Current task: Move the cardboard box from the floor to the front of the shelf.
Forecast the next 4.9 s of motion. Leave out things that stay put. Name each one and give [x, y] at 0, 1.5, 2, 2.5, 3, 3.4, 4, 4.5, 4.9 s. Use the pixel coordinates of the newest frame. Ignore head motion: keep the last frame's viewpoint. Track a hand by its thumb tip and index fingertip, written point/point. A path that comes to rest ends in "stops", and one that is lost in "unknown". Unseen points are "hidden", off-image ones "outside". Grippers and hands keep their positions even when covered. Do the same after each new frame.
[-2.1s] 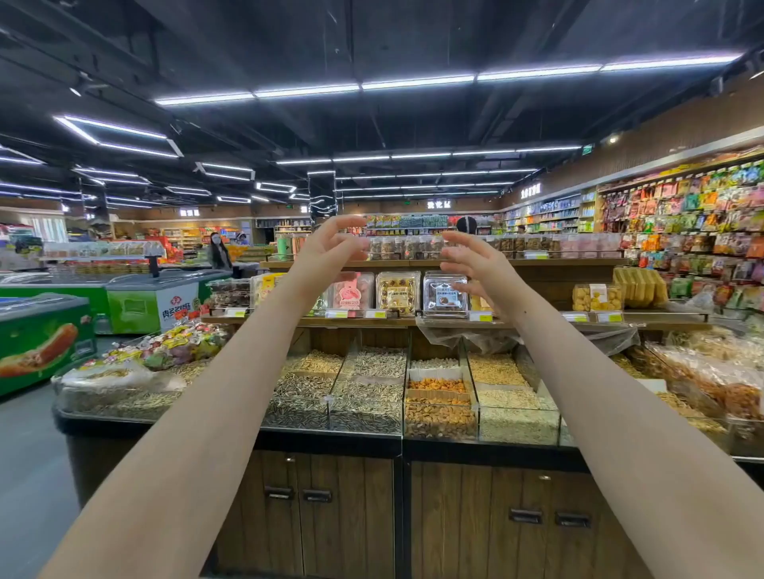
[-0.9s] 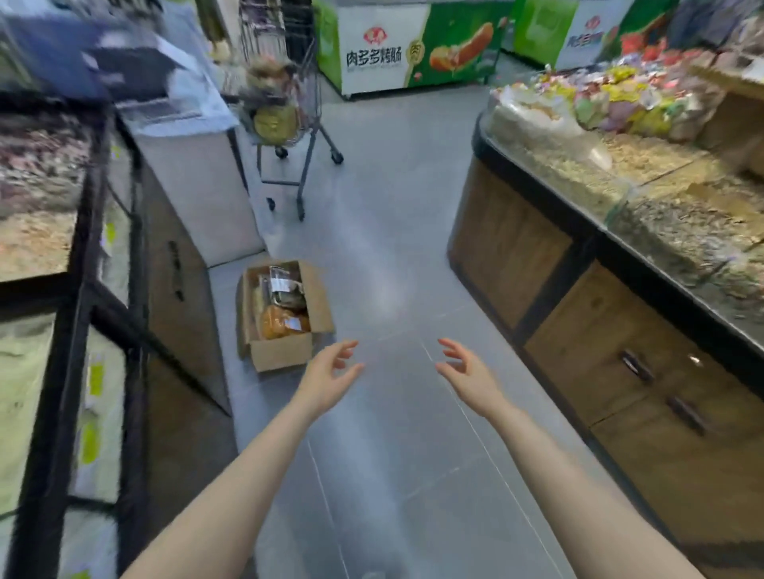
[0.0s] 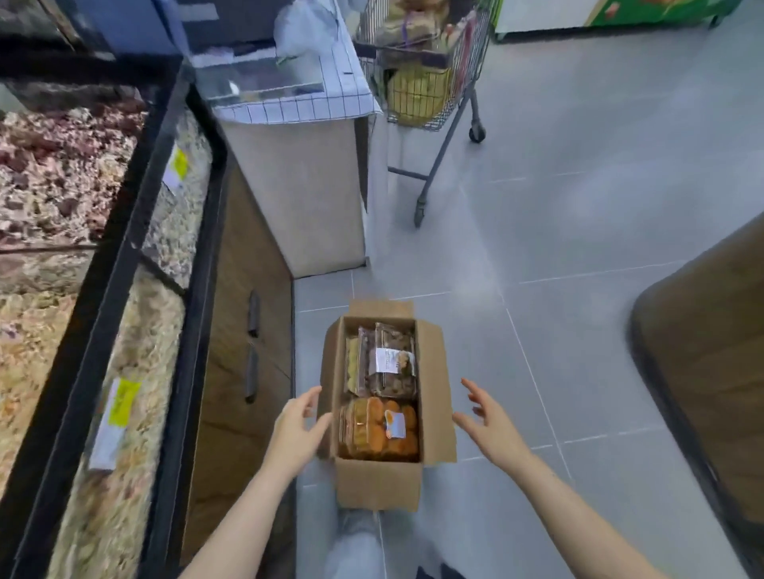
open cardboard box: [382, 400] [425, 421] [577, 523] outside outside outside outside outside outside
clear box of brown cookies with white label: [394, 361] [457, 379] [657, 511] outside outside hidden hidden hidden hidden
clear box of orange cakes with blue label: [383, 427] [421, 442] [576, 563] outside outside outside hidden outside outside
clear box of orange cakes with blue label: hidden [375, 421] [528, 498] outside outside outside hidden hidden hidden
clear box of chocolate cookies with blue label: [364, 361] [426, 362] [628, 468] outside outside hidden hidden hidden hidden
clear box of yellow cookies: [352, 364] [408, 363] [592, 451] outside outside outside hidden outside outside
left hand: [332, 411]/[322, 383] [382, 382]/[394, 349] [554, 451]/[591, 426] outside outside unknown
right hand: [452, 412]/[460, 377] [479, 432]/[496, 401] outside outside unknown

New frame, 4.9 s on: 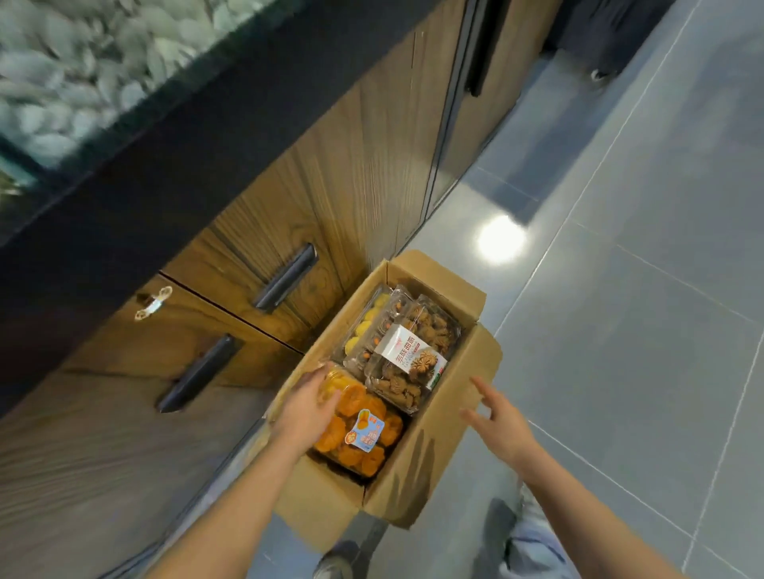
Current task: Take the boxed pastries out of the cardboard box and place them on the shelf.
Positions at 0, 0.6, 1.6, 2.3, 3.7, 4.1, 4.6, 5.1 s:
clear box of brown cookies with white label: [413, 353] [413, 353] [417, 345] [602, 82] hidden hidden hidden hidden
left hand: [339, 388]/[332, 361] [398, 402]/[374, 391] [380, 362]/[362, 370] [542, 81]/[360, 47] unknown
right hand: [459, 405]/[470, 373] [501, 305]/[486, 283] [424, 299]/[424, 292] outside unknown

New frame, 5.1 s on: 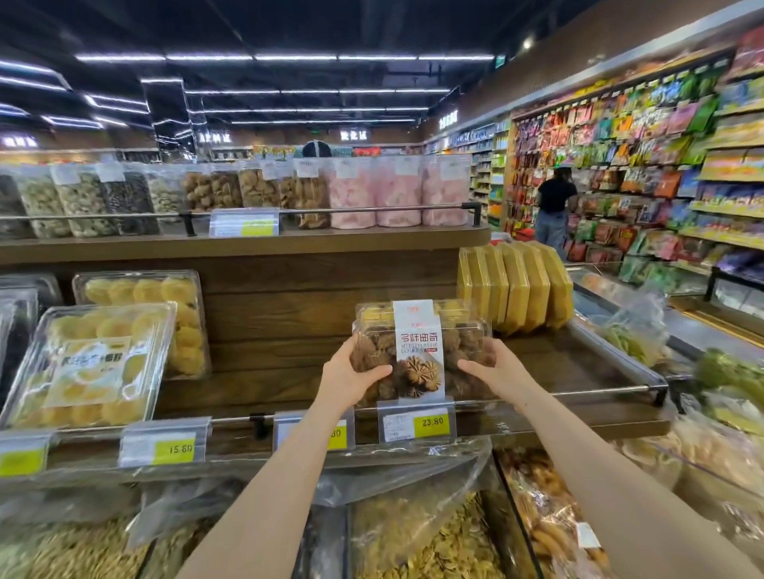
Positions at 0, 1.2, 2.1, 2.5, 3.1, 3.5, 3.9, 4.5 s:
left hand: [392, 364]/[367, 335] outside unknown
right hand: [456, 360]/[475, 339] outside/[344, 556] unknown

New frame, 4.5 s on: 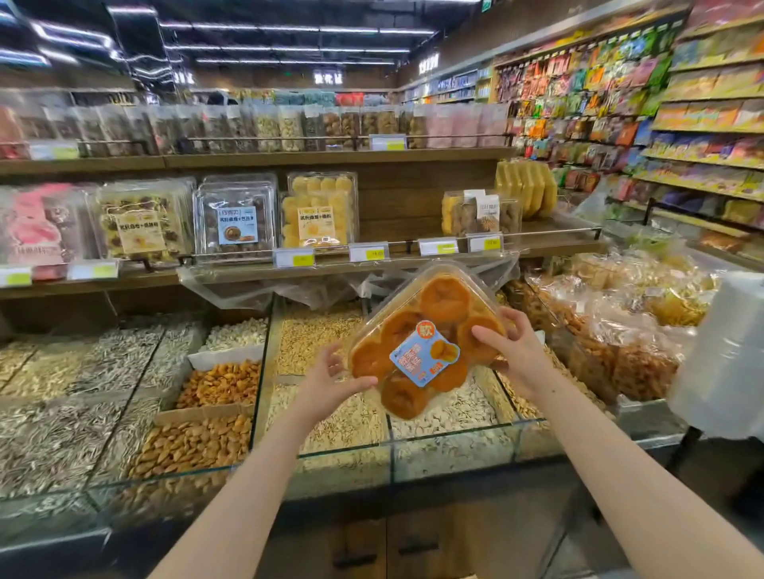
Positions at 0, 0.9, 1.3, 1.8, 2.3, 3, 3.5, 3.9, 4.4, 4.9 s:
clear box of orange cakes with blue label: [427, 340] [486, 264] [473, 252] [448, 194] [418, 189] [411, 199] [415, 195] [415, 213] [415, 196] [413, 194]
left hand: [381, 380]/[342, 342] [444, 274]/[418, 247] [433, 264]/[415, 230] [427, 212]/[401, 177] [406, 204]/[380, 178] [398, 215]/[375, 189] [406, 213]/[379, 186] [406, 221]/[368, 210] [402, 224]/[372, 194] [401, 221]/[372, 192]
right hand: [471, 331]/[489, 311] [503, 269]/[517, 243] [487, 254]/[501, 228] [458, 202]/[469, 185] [427, 199]/[440, 186] [422, 204]/[435, 185] [422, 203]/[428, 181] [418, 222]/[431, 205] [422, 216]/[429, 189] [418, 220]/[423, 193]

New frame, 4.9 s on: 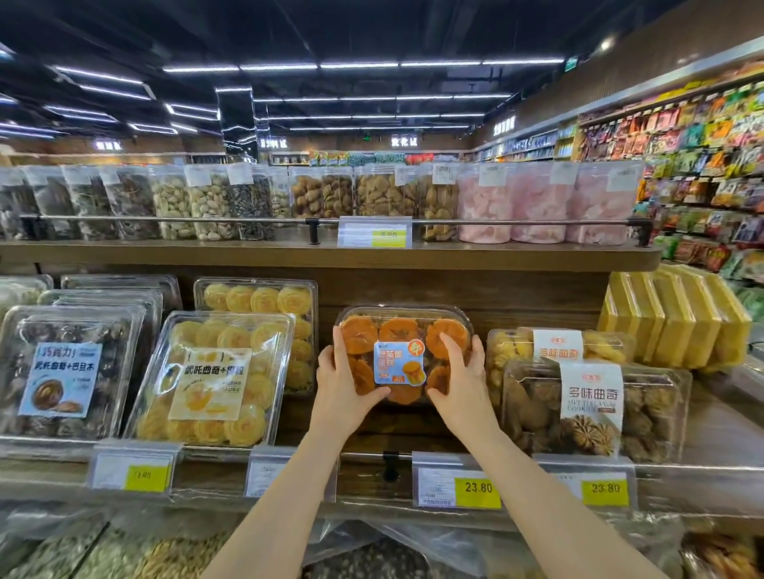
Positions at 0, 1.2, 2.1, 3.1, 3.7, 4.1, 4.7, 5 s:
clear box of orange cakes with blue label: [402, 357] [400, 362] [402, 341] stops
left hand: [390, 385]/[335, 323] [380, 365]/[341, 317] unknown
right hand: [429, 384]/[444, 329] [425, 369]/[431, 324] unknown

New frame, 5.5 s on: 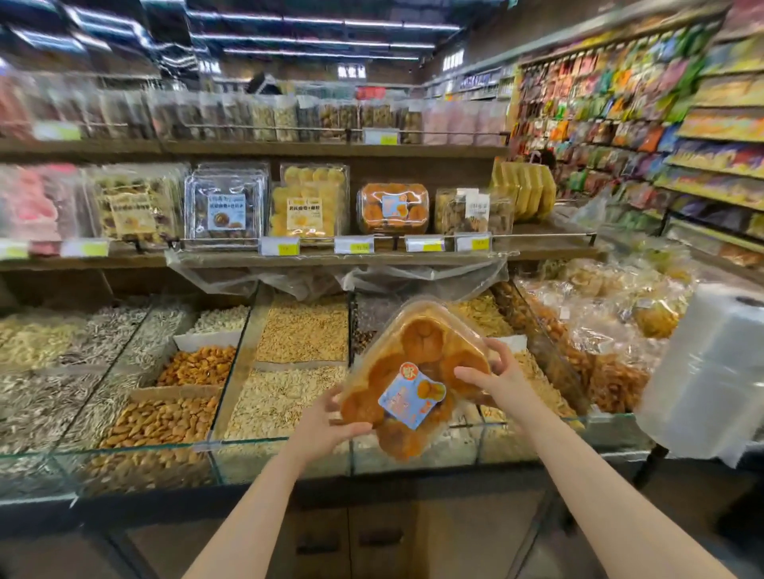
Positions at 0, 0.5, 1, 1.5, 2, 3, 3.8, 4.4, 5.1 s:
clear box of orange cakes with blue label: [415, 378] [418, 266] [420, 183] [414, 202] [412, 197] [388, 225] hidden hidden hidden
left hand: [374, 424]/[345, 384] [379, 285]/[355, 265] [390, 190]/[371, 178] [397, 205]/[375, 191] [381, 206]/[363, 195] [318, 435]/[319, 422] outside outside outside/[310, 575]
right hand: [452, 370]/[473, 338] [458, 264]/[479, 251] [447, 189]/[461, 176] [435, 217]/[448, 214] [441, 206]/[447, 206] [406, 435]/[405, 442] outside outside outside

